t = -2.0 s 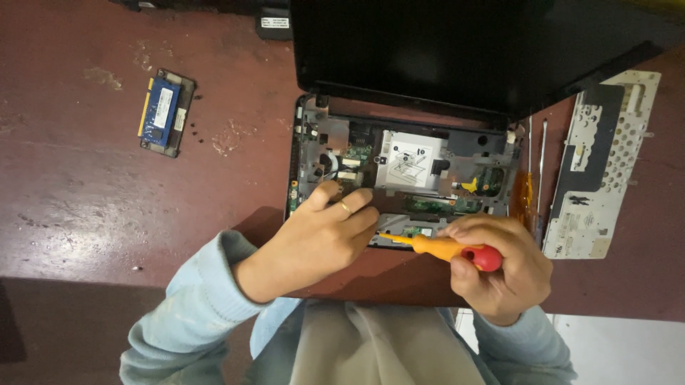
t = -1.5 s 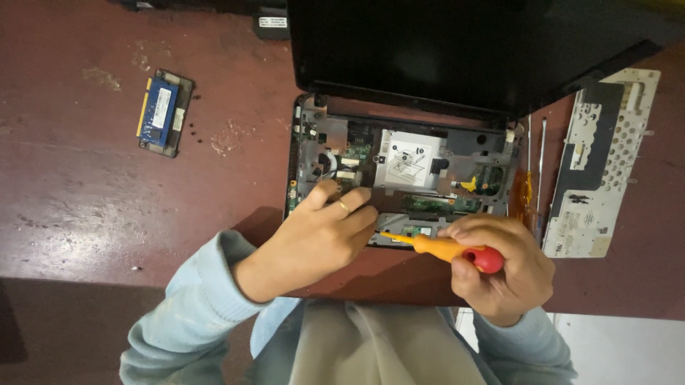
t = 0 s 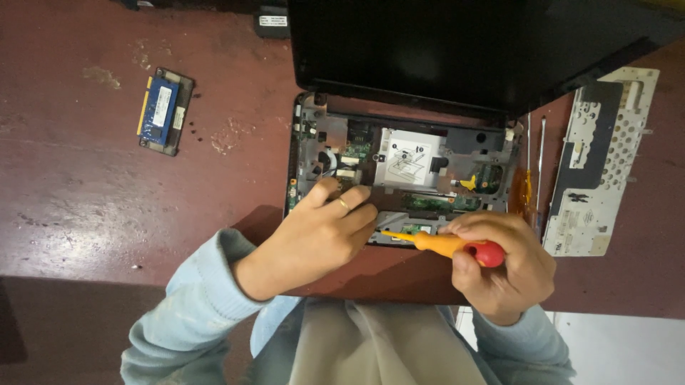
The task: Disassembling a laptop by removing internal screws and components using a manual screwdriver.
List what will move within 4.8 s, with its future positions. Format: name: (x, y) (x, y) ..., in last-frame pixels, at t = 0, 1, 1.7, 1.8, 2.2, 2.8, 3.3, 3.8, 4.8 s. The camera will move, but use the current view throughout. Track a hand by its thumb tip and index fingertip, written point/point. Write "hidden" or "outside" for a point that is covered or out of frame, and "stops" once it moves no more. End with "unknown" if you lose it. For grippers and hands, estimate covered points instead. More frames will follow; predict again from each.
yellow screwdriver with red cap: (446, 245) (429, 263) (408, 269) (406, 264) (416, 259) (435, 264) (473, 255) (471, 253) (516, 285)
left hand: (370, 216)/(360, 226) (373, 222)/(361, 232) (357, 220)/(365, 229) (353, 223)/(367, 229) (359, 220)/(368, 226) (375, 231)/(369, 227) (337, 224)/(339, 227) (322, 220)/(319, 228) (391, 246)/(401, 205)
right hand: (459, 253)/(465, 227) (422, 278)/(455, 253) (413, 294)/(421, 280) (431, 286)/(421, 280) (430, 278)/(432, 277) (471, 290)/(465, 274) (507, 286)/(534, 266) (525, 279)/(536, 262) (544, 311)/(563, 306)

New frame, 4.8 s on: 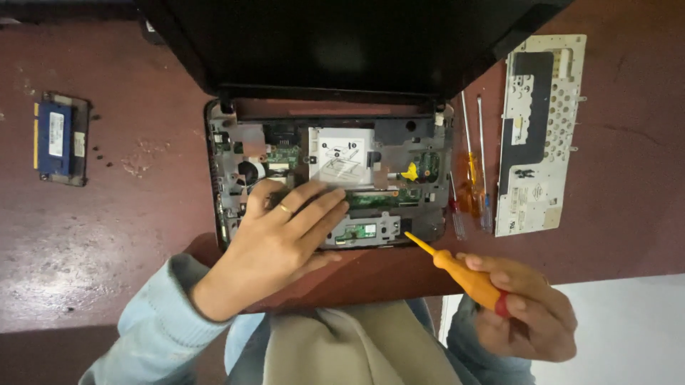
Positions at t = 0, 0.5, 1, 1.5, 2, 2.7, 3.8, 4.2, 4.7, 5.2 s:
yellow screwdriver with red cap: (462, 276) (462, 268) (465, 268) (451, 275) (470, 266) (469, 270) (461, 279) (445, 270) stops
left hand: (340, 249)/(343, 205) (337, 249)/(342, 206) (340, 249)/(342, 205) (341, 248)/(343, 206) (340, 248)/(345, 205) (339, 248)/(345, 207) (339, 250)/(344, 207) (336, 251)/(343, 208) (338, 252)/(343, 208) (402, 276)/(418, 230)
right hand: (493, 299)/(506, 294) (455, 288)/(461, 249) (481, 287)/(467, 255) (443, 287)/(448, 258) (461, 262)/(519, 268) (463, 268)/(517, 277) (456, 275)/(510, 288) (427, 270)/(471, 272) (454, 291)/(453, 302) (478, 298)/(469, 292)

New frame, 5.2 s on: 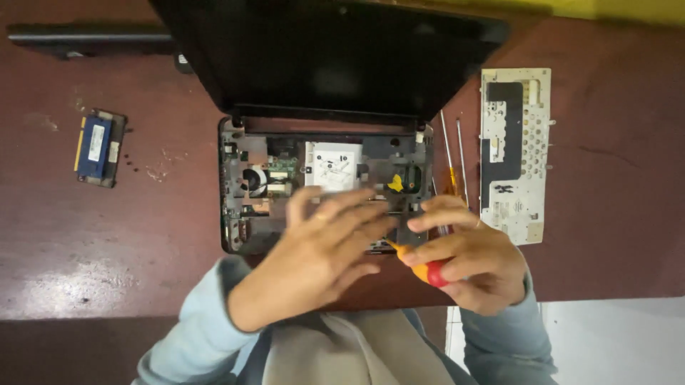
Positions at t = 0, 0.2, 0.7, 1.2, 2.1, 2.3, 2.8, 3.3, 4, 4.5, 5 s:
yellow screwdriver with red cap: (417, 264) (416, 265) (416, 263) (417, 263) (416, 261) (416, 261) (416, 258) (439, 254) (483, 262) (477, 269) (505, 211)
left hand: (382, 271)/(395, 226) (409, 269)/(439, 248) (417, 274)/(419, 260) (415, 275)/(411, 256) (415, 275)/(411, 253) (411, 289)/(427, 246) (409, 268)/(419, 255) (372, 255)/(385, 227) (278, 241)/(278, 247) (243, 241)/(245, 246) (277, 262)/(250, 209)
right hand: (446, 287)/(441, 285) (438, 293)/(422, 285) (433, 303)/(426, 271) (432, 301)/(425, 270) (421, 306)/(429, 269) (416, 283)/(429, 264) (415, 271)/(442, 251) (438, 269)/(447, 245) (533, 286)/(551, 248) (530, 286)/(542, 251) (508, 237)/(522, 247)

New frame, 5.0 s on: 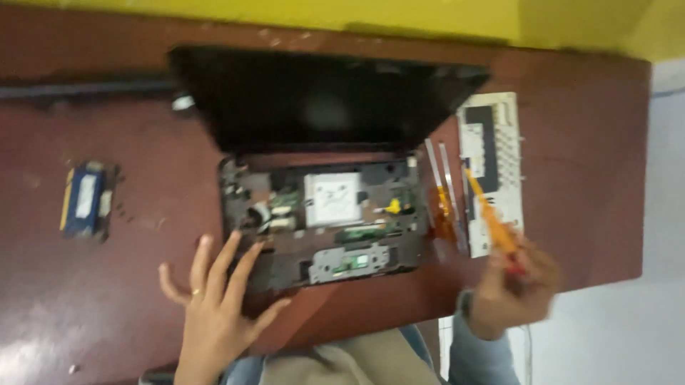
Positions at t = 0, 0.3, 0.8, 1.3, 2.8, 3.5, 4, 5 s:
yellow screwdriver with red cap: (495, 225) (446, 218) (438, 215) stops
silver metal touchpad bracket: (349, 263) (349, 263) (349, 263) (356, 261) (197, 186) (159, 173) (165, 185) (165, 185)
black laptop palmrest frame with green touchpad board: (326, 233) (326, 233) (326, 233) (326, 233) (326, 233) (326, 233) (330, 229) (400, 239)
left hand: (286, 297)/(256, 247) (284, 293)/(258, 245) (331, 289)/(309, 252) (330, 280)/(315, 255) (145, 185)/(154, 160) (176, 190)/(160, 153) (309, 287)/(237, 218) (367, 290)/(322, 177)
right hand: (502, 248)/(516, 256) (439, 240)/(457, 243) (386, 274)/(408, 252) (377, 274)/(395, 248) (273, 293)/(273, 290) (400, 243)/(405, 232) (417, 235)/(421, 225) (480, 280)/(463, 272)

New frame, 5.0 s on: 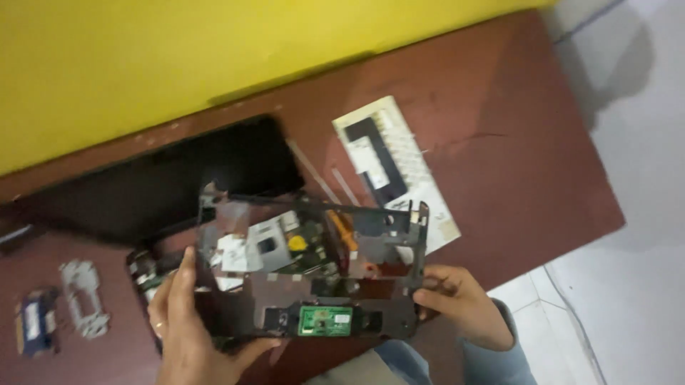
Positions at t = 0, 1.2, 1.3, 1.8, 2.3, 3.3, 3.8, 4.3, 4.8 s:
black laptop palmrest frame with green touchpad board: (310, 278) (479, 155) (477, 155) (468, 159) (458, 162) (468, 162) (470, 156) stops
left hand: (280, 341)/(183, 255) (476, 291)/(473, 283) (473, 294)/(473, 287) (482, 290)/(485, 279) (414, 270)/(421, 246) (297, 270)/(288, 249) (139, 283)/(154, 274) (106, 313)/(116, 300) (97, 308)/(107, 301)
right hand: (413, 292)/(402, 286) (511, 225)/(526, 212) (509, 227)/(530, 214) (535, 222)/(531, 223) (476, 195)/(490, 174) (430, 236)/(431, 197) (484, 222)/(469, 217) (364, 241)/(375, 234) (355, 271)/(371, 249)

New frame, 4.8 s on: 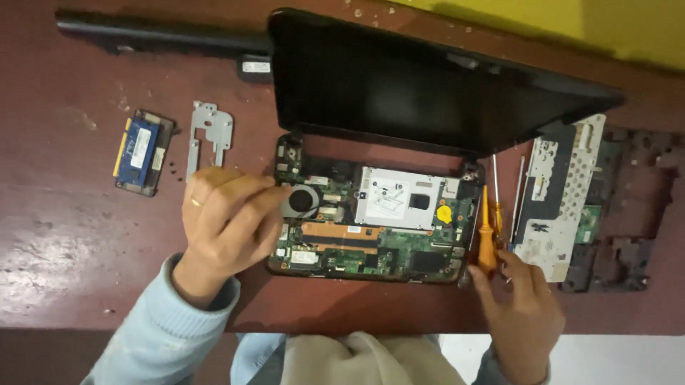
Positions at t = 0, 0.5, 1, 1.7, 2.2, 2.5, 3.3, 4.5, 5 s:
yellow screwdriver with red cap: (486, 235) (520, 247) (588, 224) (534, 218) (535, 200) (520, 199) (524, 208) (515, 204) (518, 205)
left hand: (267, 191)/(283, 189) (389, 268)/(395, 261) (430, 265)/(439, 225) (423, 258)/(438, 221) (422, 258)/(438, 222) (421, 257)/(439, 220) (501, 207)/(553, 164) (510, 222)/(508, 196) (510, 221)/(520, 196)
right hand: (472, 267)/(502, 257) (532, 279)/(547, 269) (594, 222)/(635, 228) (527, 216)/(565, 218) (525, 188)/(559, 187) (499, 185)/(529, 191) (538, 220)/(542, 184) (510, 217)/(536, 195) (516, 214)/(543, 190)

